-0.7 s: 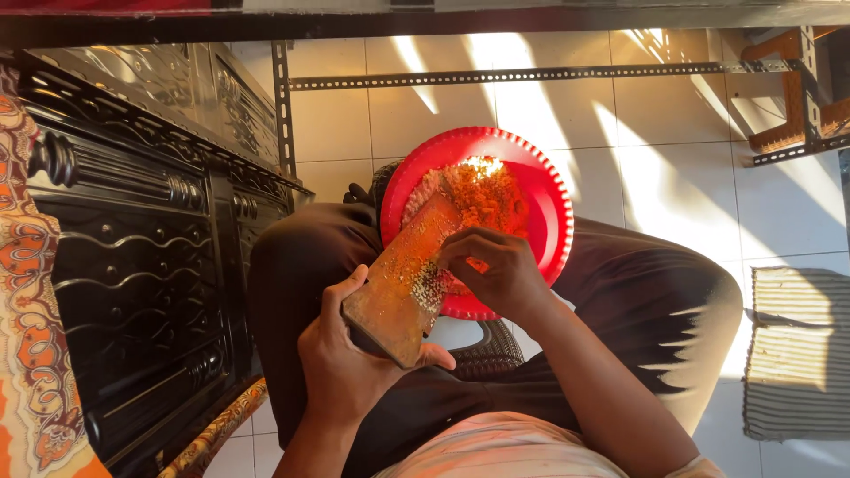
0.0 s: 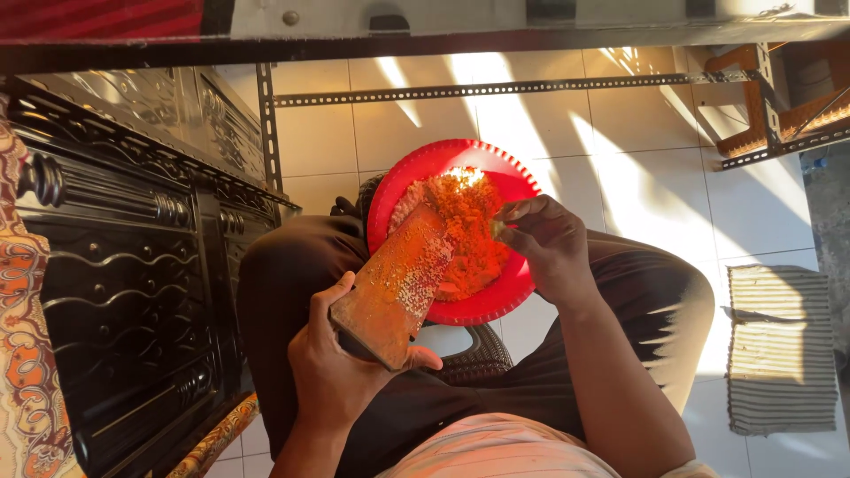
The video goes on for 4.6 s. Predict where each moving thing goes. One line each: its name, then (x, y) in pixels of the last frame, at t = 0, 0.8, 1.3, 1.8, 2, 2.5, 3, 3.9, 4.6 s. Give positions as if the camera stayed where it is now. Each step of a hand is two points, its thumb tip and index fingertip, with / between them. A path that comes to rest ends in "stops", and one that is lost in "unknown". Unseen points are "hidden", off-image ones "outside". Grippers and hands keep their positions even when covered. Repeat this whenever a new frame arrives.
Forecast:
small carrot stub: (499, 228) (440, 265) (446, 263) (438, 270) (438, 274) (435, 275) (434, 284) (427, 295) (432, 284)
right hand: (503, 233)/(514, 219) (444, 270)/(447, 263) (452, 267)/(446, 257) (449, 272)/(441, 263) (447, 281)/(444, 271) (446, 274)/(438, 266) (441, 286)/(437, 281) (439, 298)/(437, 290) (444, 287)/(441, 281)

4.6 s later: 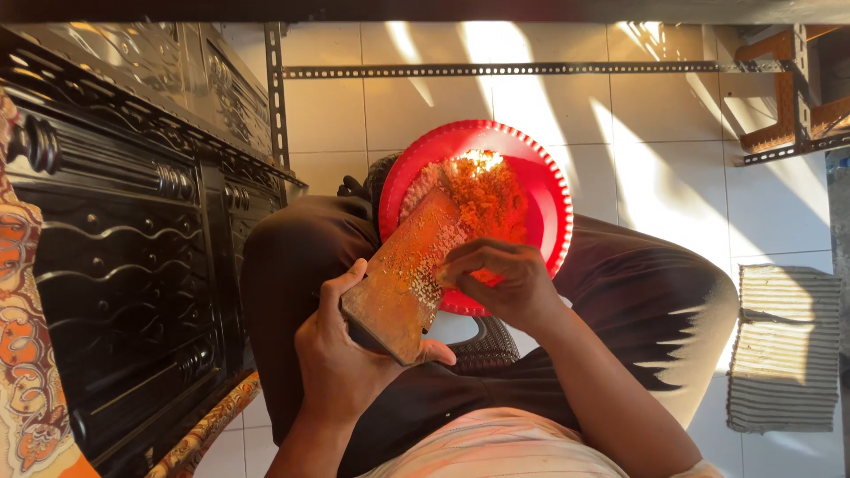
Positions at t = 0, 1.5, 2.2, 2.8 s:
small carrot stub: (441, 278) hidden (511, 214) hidden
right hand: (454, 281)/(451, 274) (506, 234)/(505, 225) (484, 251)/(497, 234) (482, 222)/(489, 212)

